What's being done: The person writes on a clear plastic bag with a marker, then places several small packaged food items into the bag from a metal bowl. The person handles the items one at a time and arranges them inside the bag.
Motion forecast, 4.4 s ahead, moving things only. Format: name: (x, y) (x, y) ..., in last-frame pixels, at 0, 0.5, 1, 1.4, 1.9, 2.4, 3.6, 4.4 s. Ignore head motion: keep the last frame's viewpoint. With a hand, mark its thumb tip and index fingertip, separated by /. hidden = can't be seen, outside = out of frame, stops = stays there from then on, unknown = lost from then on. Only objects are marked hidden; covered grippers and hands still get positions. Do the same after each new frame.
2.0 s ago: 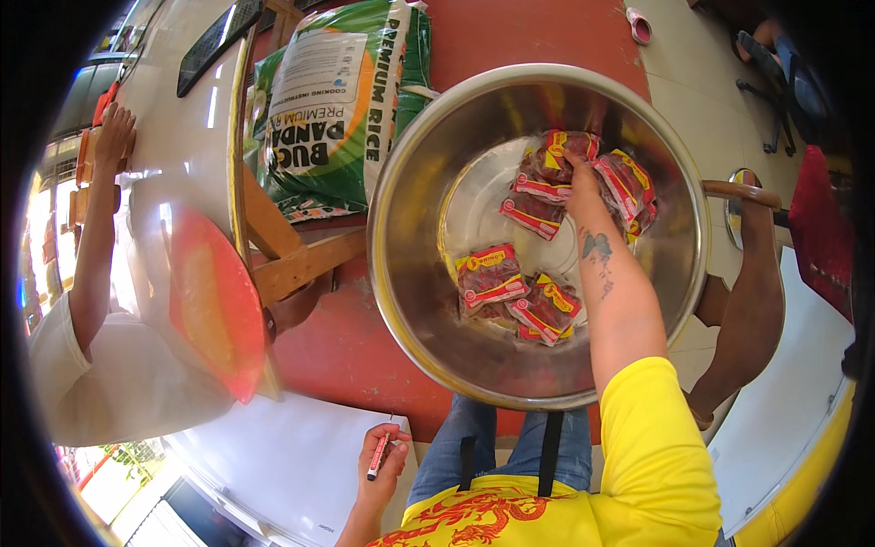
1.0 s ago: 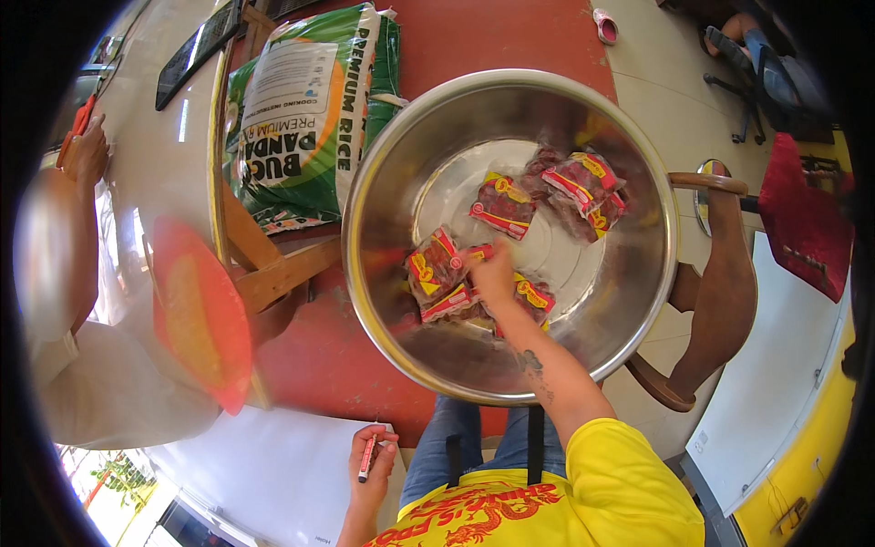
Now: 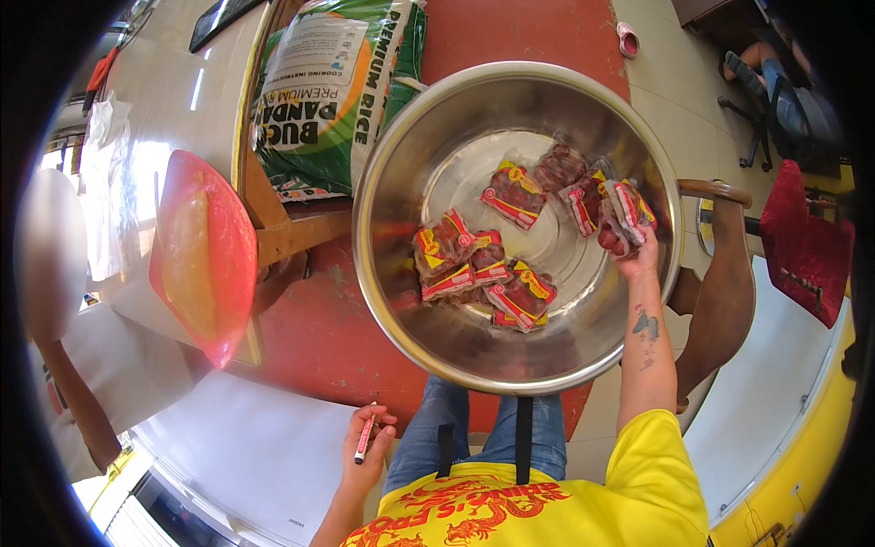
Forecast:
white marker pen with black end: (365, 438) (366, 438) (376, 454) (342, 466) (159, 418) (103, 387) (101, 263) (104, 281)
red and yellow meat packet: (625, 216) (611, 209) (568, 260) (552, 277) hidden hidden hidden hidden
left hand: (393, 430)/(382, 410) (394, 432)/(382, 412) (398, 442)/(388, 427) (347, 458)/(340, 437) (143, 404)/(149, 385) (89, 377)/(97, 351) (104, 256)/(95, 247) (108, 274)/(98, 264)
right hand: (639, 222)/(626, 211) (628, 214)/(610, 201) (581, 261)/(568, 251) (578, 265)/(564, 261) (227, 393)/(214, 366) (114, 339)/(114, 344) (140, 281)/(135, 269) (147, 275)/(141, 238)

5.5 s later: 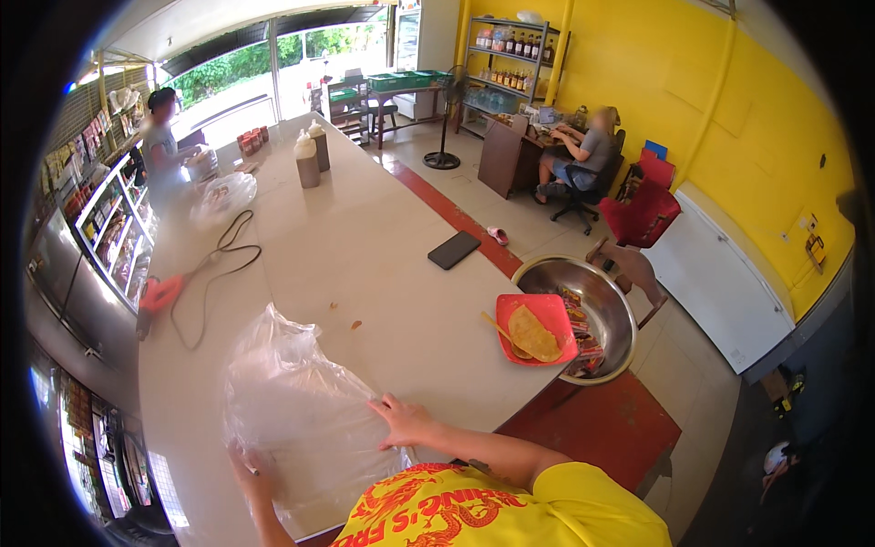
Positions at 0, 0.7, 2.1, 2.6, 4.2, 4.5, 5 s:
white marker pen with black end: (252, 466) (268, 517) (263, 490) (259, 500) (278, 488) (287, 511) (277, 525)
left hand: (253, 454)/(233, 439) (265, 499)/(246, 490) (267, 471)/(270, 482) (265, 480)/(271, 492) (283, 474)/(285, 484) (291, 492)/(294, 503) (275, 503)/(270, 507)
right hand: (383, 449)/(370, 402) (390, 440)/(384, 413) (397, 440)/(386, 412) (394, 434)/(386, 410) (324, 502)/(275, 456) (318, 498)/(273, 453) (333, 486)/(295, 453)

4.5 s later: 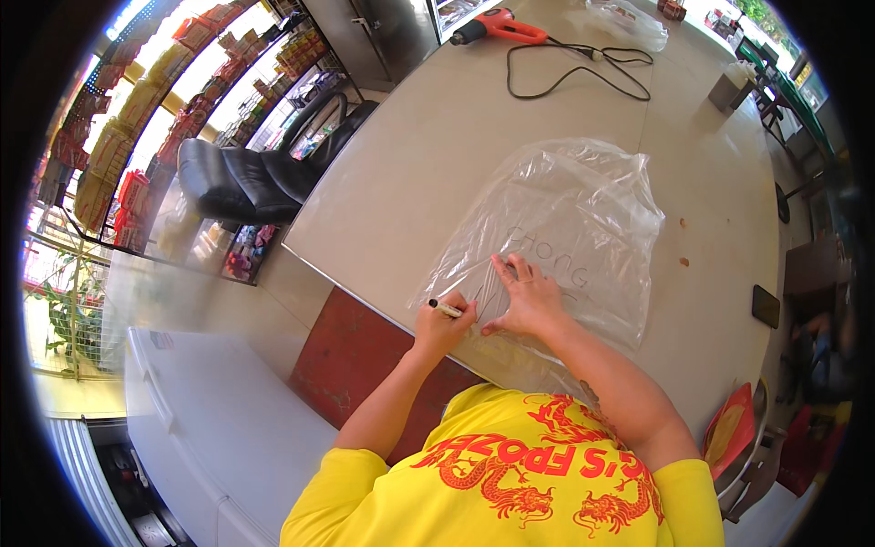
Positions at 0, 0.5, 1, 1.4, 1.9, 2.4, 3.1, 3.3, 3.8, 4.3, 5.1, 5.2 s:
white marker pen with black end: (448, 309) (427, 314) (417, 310) (494, 330) (491, 333) (502, 353) (521, 359) (536, 368) (531, 388) (558, 375) (545, 400) (550, 400)
left hand: (475, 302)/(463, 310) (452, 297)/(443, 294) (442, 296)/(441, 296) (509, 323)/(499, 323) (509, 327)/(499, 325) (521, 345)/(513, 341) (539, 353)/(534, 349) (551, 361)/(546, 356) (546, 380)/(541, 376) (573, 369)/(567, 366) (564, 395)/(559, 391) (568, 398)/(563, 393)
right hand: (490, 333)/(502, 257) (517, 342)/(527, 284) (531, 354)/(539, 297) (529, 358)/(536, 295) unknown

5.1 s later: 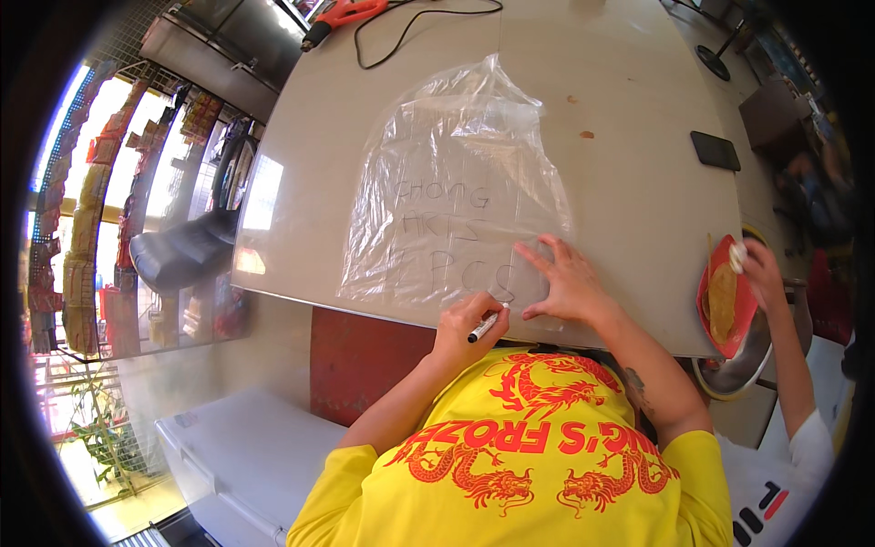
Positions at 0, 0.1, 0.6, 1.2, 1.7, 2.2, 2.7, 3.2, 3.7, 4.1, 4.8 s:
white marker pen with black end: (484, 327) (492, 326) (457, 315) (446, 330) (491, 344) (497, 338) (499, 322) (535, 337) (546, 339) (744, 396) (745, 488)
left hand: (503, 315)/(495, 313) (510, 316)/(501, 314) (480, 300)/(472, 301) (447, 329)/(451, 316) (484, 340)/(491, 326) (492, 339)/(503, 322) (498, 327)/(507, 309) (525, 338)/(530, 322) (535, 328)/(540, 318) (522, 311)/(541, 266) (581, 352)/(587, 324)
right hand: (529, 314)/(522, 246) (530, 316)/(521, 249) (542, 290)/(539, 250) (552, 328)/(540, 306) (554, 334)/(541, 320) (580, 293)/(573, 278) (559, 296)/(542, 284) (574, 283)/(538, 277) (571, 300)/(544, 294) (726, 400)/(731, 388) (753, 485)/(756, 481)

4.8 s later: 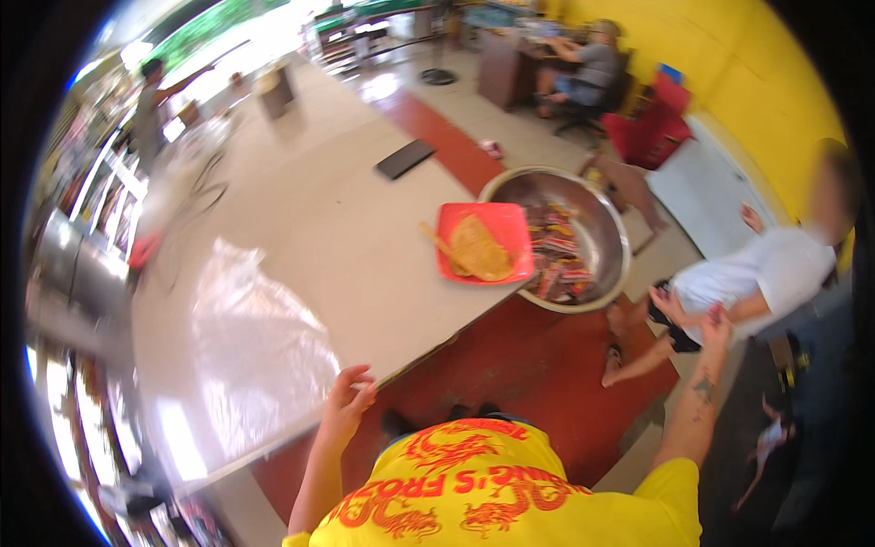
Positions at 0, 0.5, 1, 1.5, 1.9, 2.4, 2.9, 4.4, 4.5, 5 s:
white marker pen with black end: (715, 317) (709, 300) (660, 270) (553, 217) (385, 210) (253, 218) (186, 217) stops
clear plastic bag: (257, 349) (257, 349) (257, 349) (257, 349) (257, 349) (257, 349) (257, 349) (252, 238) (195, 212) (260, 273)
left hand: (374, 388)/(368, 367) (427, 372)/(413, 357) (386, 302)/(377, 299) (381, 297)/(371, 279) (337, 280)/(335, 276) (244, 221)/(246, 221) (218, 227)/(213, 223) (116, 280)/(117, 272) (79, 321)/(75, 313) (205, 320)/(185, 297)
right hand: (721, 307)/(720, 302) (703, 294)/(700, 291) (714, 301)/(712, 298) (583, 243)/(576, 242) (458, 261)/(449, 246) (447, 271)/(443, 268) (436, 261)/(431, 258) (334, 147)/(329, 148) (381, 91)/(370, 88) (322, 204)/(311, 201)

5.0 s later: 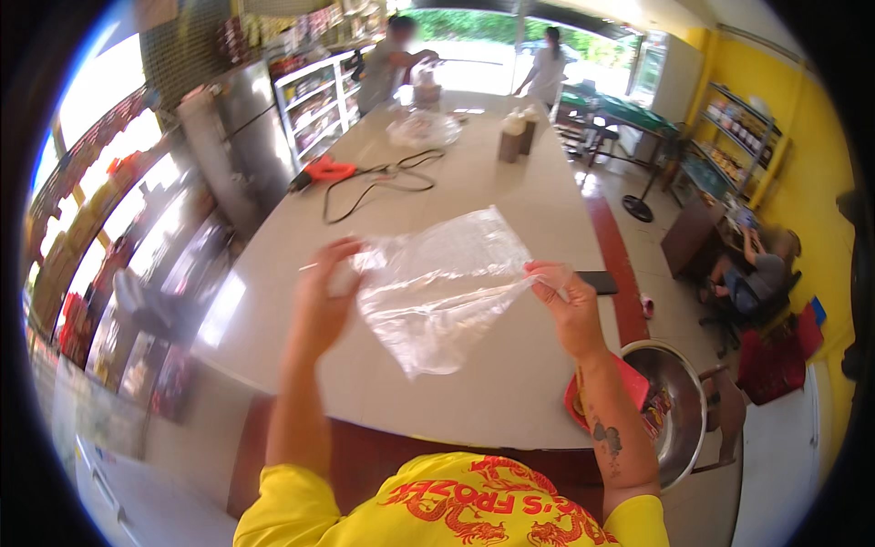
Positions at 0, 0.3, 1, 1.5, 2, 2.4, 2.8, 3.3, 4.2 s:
clear plastic bag: (440, 287) (431, 284) (442, 305) (427, 333) (451, 348) (444, 341) (422, 333) (403, 339) (442, 355)
left hand: (377, 287)/(375, 256) (483, 344)/(444, 278) (473, 354)/(473, 349) (408, 372)/(403, 367) (408, 369)/(410, 352) (377, 319)/(392, 321) (350, 321)/(359, 310) (320, 336)/(329, 321) (350, 337)/(343, 324)
right hand: (538, 286)/(531, 276) (527, 280)/(522, 270) (500, 368)/(503, 350) (510, 387)/(503, 386) (531, 347)/(531, 340) (514, 367)/(513, 354) (523, 352)/(512, 340) (515, 335)/(507, 325) (553, 347)/(542, 322)

